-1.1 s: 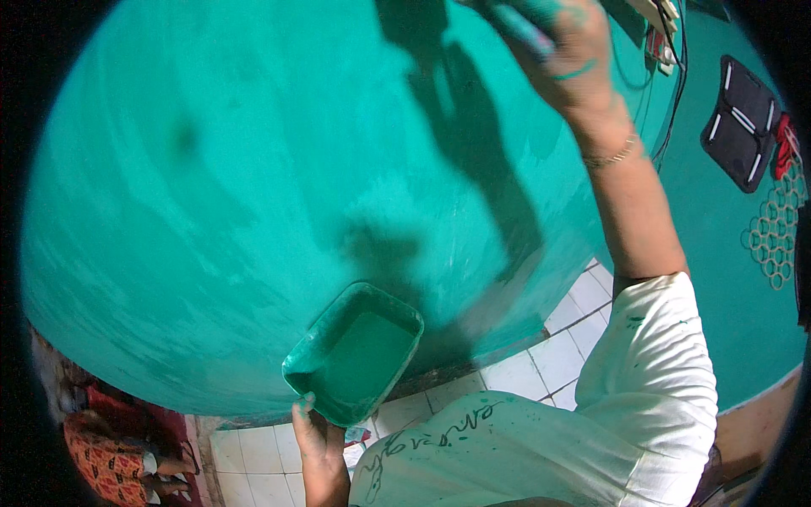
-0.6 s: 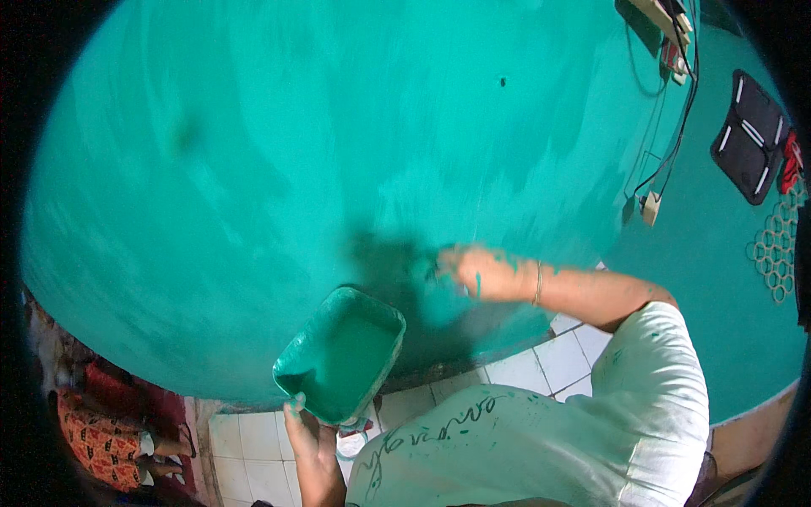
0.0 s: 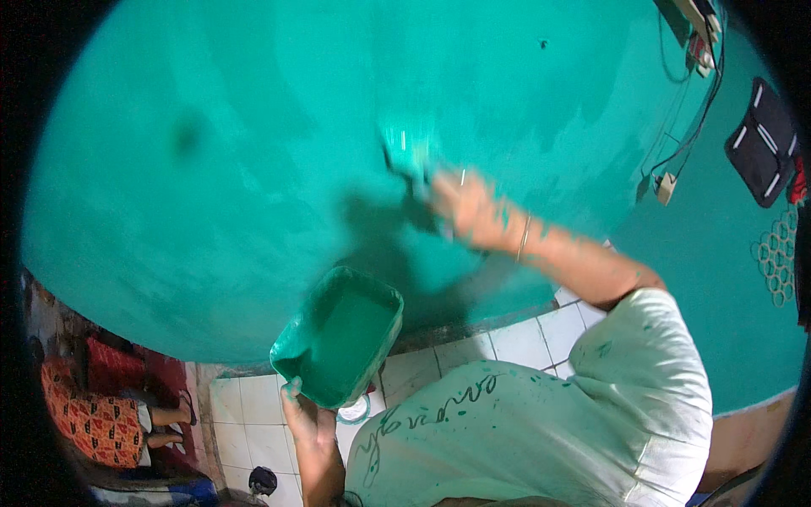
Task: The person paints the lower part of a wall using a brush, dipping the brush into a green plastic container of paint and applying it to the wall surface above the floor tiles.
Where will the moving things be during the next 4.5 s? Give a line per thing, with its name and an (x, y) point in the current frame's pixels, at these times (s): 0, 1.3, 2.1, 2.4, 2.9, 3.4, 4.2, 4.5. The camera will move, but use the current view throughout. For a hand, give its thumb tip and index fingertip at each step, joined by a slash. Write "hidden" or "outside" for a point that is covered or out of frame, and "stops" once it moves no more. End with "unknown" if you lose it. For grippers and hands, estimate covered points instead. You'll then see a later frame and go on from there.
green plastic paint container: (337, 337) (322, 338) (325, 339) (316, 349) (326, 341) (334, 335) (324, 352) (356, 339)
paint brush: (418, 165) (371, 173) (351, 247) (236, 53) (293, 211) (286, 164) (282, 29) outside
left hand: (296, 380)/(306, 357) (292, 382)/(304, 360) (292, 379)/(304, 359) (288, 391)/(300, 371) (293, 380)/(305, 358) (299, 375)/(312, 353) (296, 395)/(305, 375) (329, 383)/(332, 361)
right hand: (449, 218)/(429, 200) (377, 183)/(385, 174) (369, 259)/(363, 250) (250, 62)/(240, 57) (309, 249)/(309, 240) outside (280, 45)/(283, 32) (370, 43)/(361, 28)

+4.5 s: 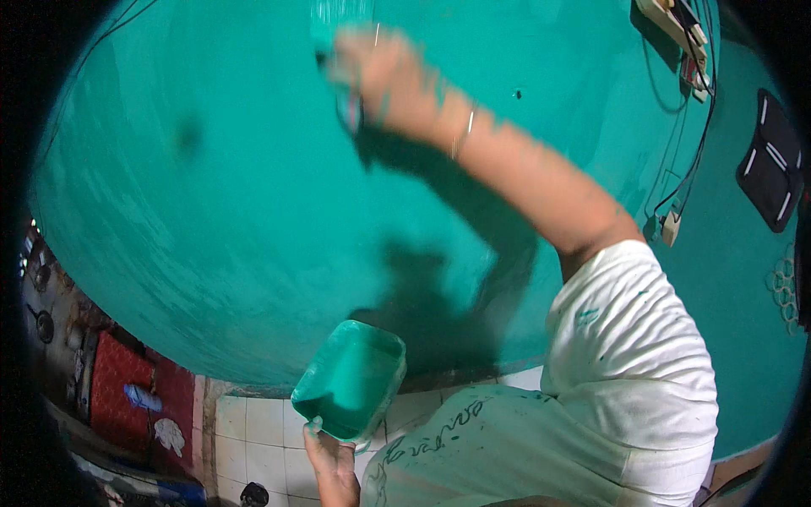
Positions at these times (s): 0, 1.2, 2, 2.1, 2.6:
green plastic paint container: (350, 380) (457, 353) (453, 353) (444, 357) (448, 347)
paint brush: (345, 57) (604, 71) (546, 228) (612, 134) (594, 249)
left hand: (318, 418)/(326, 399) (432, 391)/(423, 374) (422, 383)/(420, 364) (411, 389)/(408, 370) (415, 386)/(413, 363)
right hand: (356, 101)/(346, 87) (592, 83)/(584, 69) (560, 245)/(550, 234) (611, 147)/(605, 131) (601, 270)/(589, 251)

